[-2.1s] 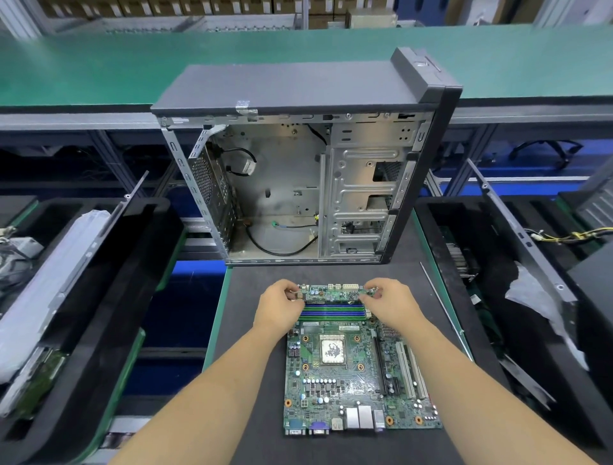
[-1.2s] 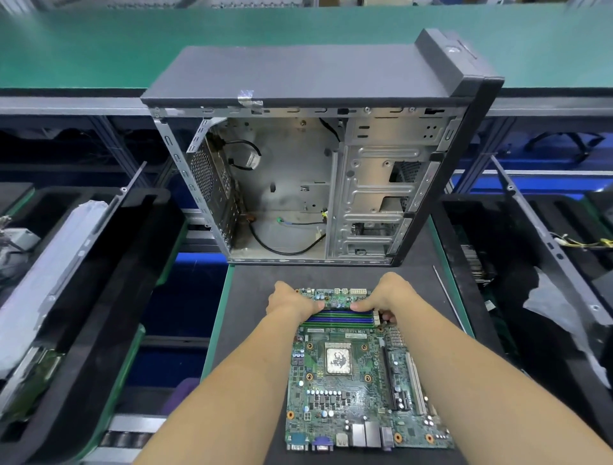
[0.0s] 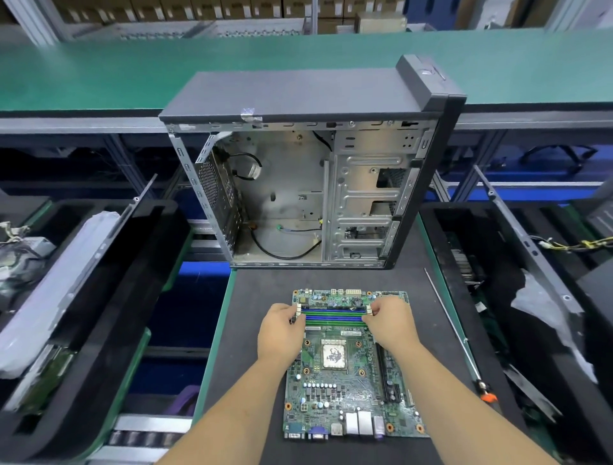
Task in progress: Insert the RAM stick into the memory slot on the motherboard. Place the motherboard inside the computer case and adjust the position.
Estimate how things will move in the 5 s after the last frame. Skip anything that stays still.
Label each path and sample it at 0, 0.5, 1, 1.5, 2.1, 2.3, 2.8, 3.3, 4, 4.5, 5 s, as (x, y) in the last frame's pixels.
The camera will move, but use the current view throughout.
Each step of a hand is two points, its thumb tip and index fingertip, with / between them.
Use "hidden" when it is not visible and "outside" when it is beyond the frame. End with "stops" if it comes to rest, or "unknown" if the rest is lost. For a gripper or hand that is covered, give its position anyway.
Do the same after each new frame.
green motherboard: (352, 361) (356, 361) (355, 361) (354, 362) (353, 362) (353, 364) (349, 362) (349, 363) (351, 361) (352, 361) (372, 354)
gray metal side panel: (532, 255) (532, 255) (532, 255) (532, 255) (532, 255) (559, 244) outside outside outside stops
green RAM stick: (333, 310) (335, 308) (333, 309) (332, 308) (332, 308) (332, 308) (332, 308) (332, 308) (332, 308) (332, 308) (349, 300)
left hand: (299, 313)/(292, 304) (296, 299)/(289, 317) (293, 329)/(293, 335) (291, 327)/(292, 332) (295, 326)/(294, 334) (296, 328)/(294, 336) (294, 328)/(289, 332) (293, 328)/(289, 332) (299, 328)/(290, 332) (303, 337)/(287, 331) (321, 326)/(304, 324)
right hand: (367, 321)/(381, 319) (418, 302)/(416, 324) (416, 342)/(417, 340) (445, 339)/(444, 336) (493, 290)/(503, 273) (535, 283)/(563, 256) outside outside (423, 322)/(434, 337) (397, 361)/(419, 347) (411, 353)/(437, 341)

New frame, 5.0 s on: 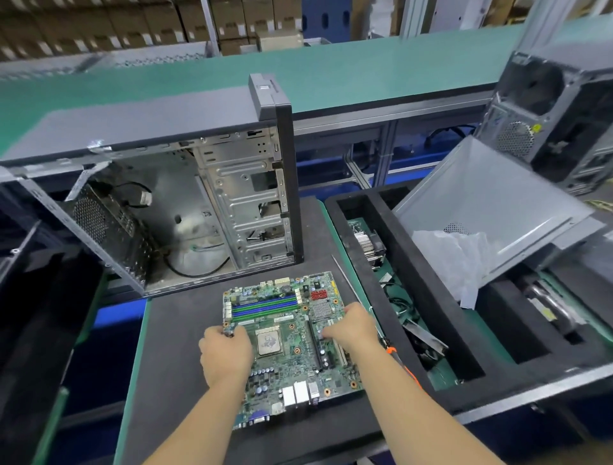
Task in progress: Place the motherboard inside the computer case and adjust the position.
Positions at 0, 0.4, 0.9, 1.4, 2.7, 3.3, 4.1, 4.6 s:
green motherboard: (290, 343) (359, 307) (456, 285) (461, 295) (467, 293) (479, 289) (450, 288) (450, 288)
open computer case: (179, 192) (179, 192) (179, 192) (179, 192) (179, 192) (179, 192) (179, 192) (215, 193)
green RAM stick: (262, 300) (327, 265) (431, 245) (432, 257) (432, 257) (438, 256) (427, 259) (427, 259)
left hand: (236, 331)/(223, 333) (308, 300)/(293, 304) (409, 267)/(411, 273) (416, 281)/(409, 290) (422, 290)/(405, 281) (403, 276)/(414, 294) (209, 292)/(185, 283) (91, 218)/(89, 234)
right hand: (322, 332)/(346, 316) (393, 290)/(407, 286) (491, 271)/(508, 273) (495, 276)/(515, 266) (504, 273)/(512, 256) (477, 244)/(473, 270) (271, 256)/(303, 223) (277, 176)/(288, 184)

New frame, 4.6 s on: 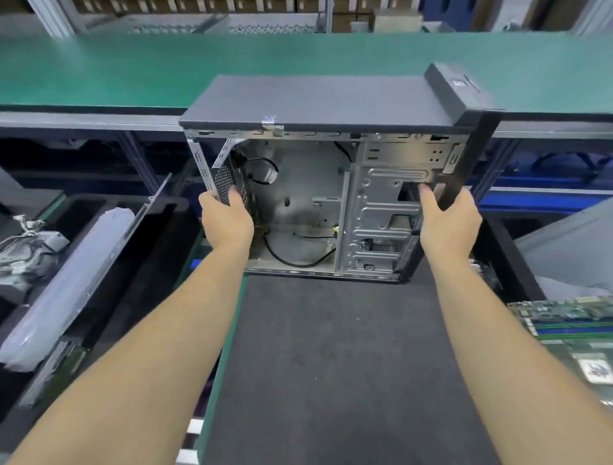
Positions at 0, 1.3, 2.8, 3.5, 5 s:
open computer case: (337, 184) (328, 301) (338, 273) (312, 286) (362, 282)
left hand: (229, 187)/(221, 201) (229, 250)/(221, 237) (301, 285)/(282, 294) (291, 267)/(288, 256) (268, 272)/(265, 220)
right hand: (427, 185)/(434, 196) (390, 248)/(405, 234) (403, 296)/(422, 258) (277, 368)/(307, 368) (442, 274)/(460, 244)

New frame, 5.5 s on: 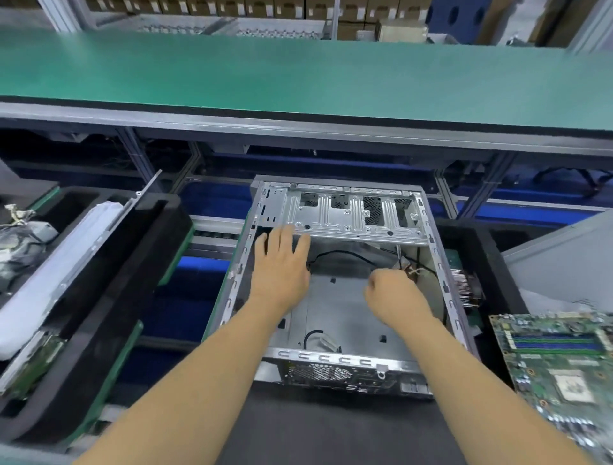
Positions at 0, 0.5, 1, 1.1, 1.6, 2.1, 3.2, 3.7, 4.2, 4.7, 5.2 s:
green motherboard: (579, 382) (579, 382) (579, 382) (579, 382) (579, 382) (579, 382) (579, 382) (579, 382) (579, 382) (549, 382) (551, 383)
thin cable with green connector: (399, 263) (368, 300) (334, 269) (333, 272) hidden hidden hidden hidden hidden hidden hidden
left hand: (301, 268)/(303, 235) (311, 308)/(316, 308) (303, 316)/(304, 323) (305, 316)/(306, 322) (312, 312)/(311, 317) (306, 285)/(309, 277) (300, 277)/(288, 257) (339, 249)/(348, 256) (559, 286)/(555, 295) (537, 381)/(498, 356) (536, 384)/(504, 372)
right hand: (376, 287)/(375, 290) (373, 293)/(379, 304) (337, 261)/(341, 269) (340, 261)/(341, 268) (302, 255)/(297, 254) (365, 273)/(365, 264) (330, 333)/(331, 336) (349, 239)/(356, 262) (535, 275)/(539, 280) outside outside

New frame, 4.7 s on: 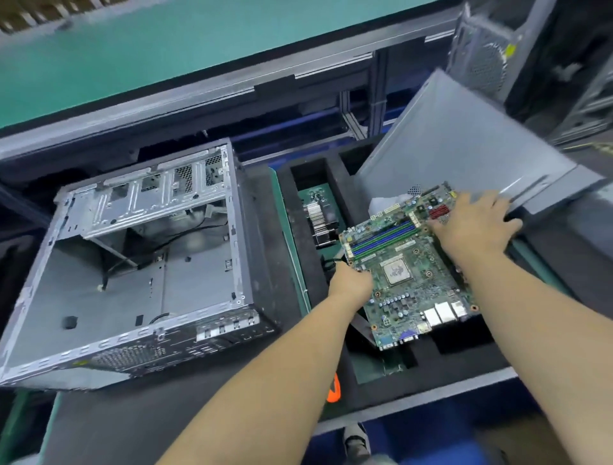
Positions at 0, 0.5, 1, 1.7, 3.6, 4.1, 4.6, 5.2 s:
green motherboard: (421, 268) (422, 265) (396, 191) (65, 230) (128, 281) (147, 275) (153, 270) (165, 270)
green RAM stick: (377, 234) (380, 231) (353, 169) (105, 180) (165, 247) (181, 239) (177, 235) (176, 232)
left hand: (365, 277)/(343, 268) (368, 279)/(354, 279) (352, 224)/(349, 224) (49, 204)/(55, 215) (118, 284)/(118, 286) unknown
right hand: (431, 223)/(470, 207) (422, 233)/(466, 217) (406, 154)/(442, 132) (158, 177)/(213, 161) (197, 256)/(239, 238) (203, 254)/(244, 232) (210, 251)/(242, 234) (168, 263)/(173, 264)

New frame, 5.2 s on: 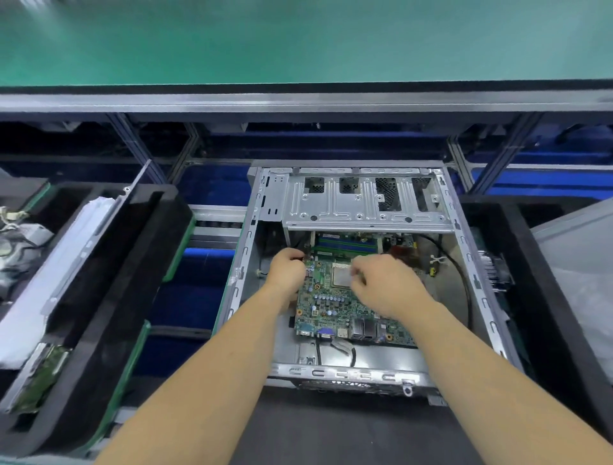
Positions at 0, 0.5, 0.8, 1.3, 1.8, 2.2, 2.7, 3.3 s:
green motherboard: (356, 288) (364, 286) (365, 285) (362, 290) (365, 292) (363, 293) (363, 295) (370, 304)
green RAM stick: (346, 240) (346, 241) (348, 239) (342, 246) (342, 246) (341, 246) (342, 248) (349, 256)
black cable with white label: (339, 346) (319, 349) (329, 347) (342, 330) (346, 335) stops
left hand: (294, 273)/(304, 256) (294, 272)/(305, 255) (296, 270)/(305, 252) (304, 282)/(303, 266) (310, 275)/(299, 265) (310, 276)/(307, 279) (309, 279)/(305, 280) (305, 287)/(307, 289)
right hand: (356, 279)/(354, 280) (341, 348)/(335, 351) (340, 352)/(352, 346) (342, 327)/(345, 329) (394, 291)/(416, 273) (416, 291)/(418, 294) (419, 290)/(422, 293) (409, 304)/(426, 310)

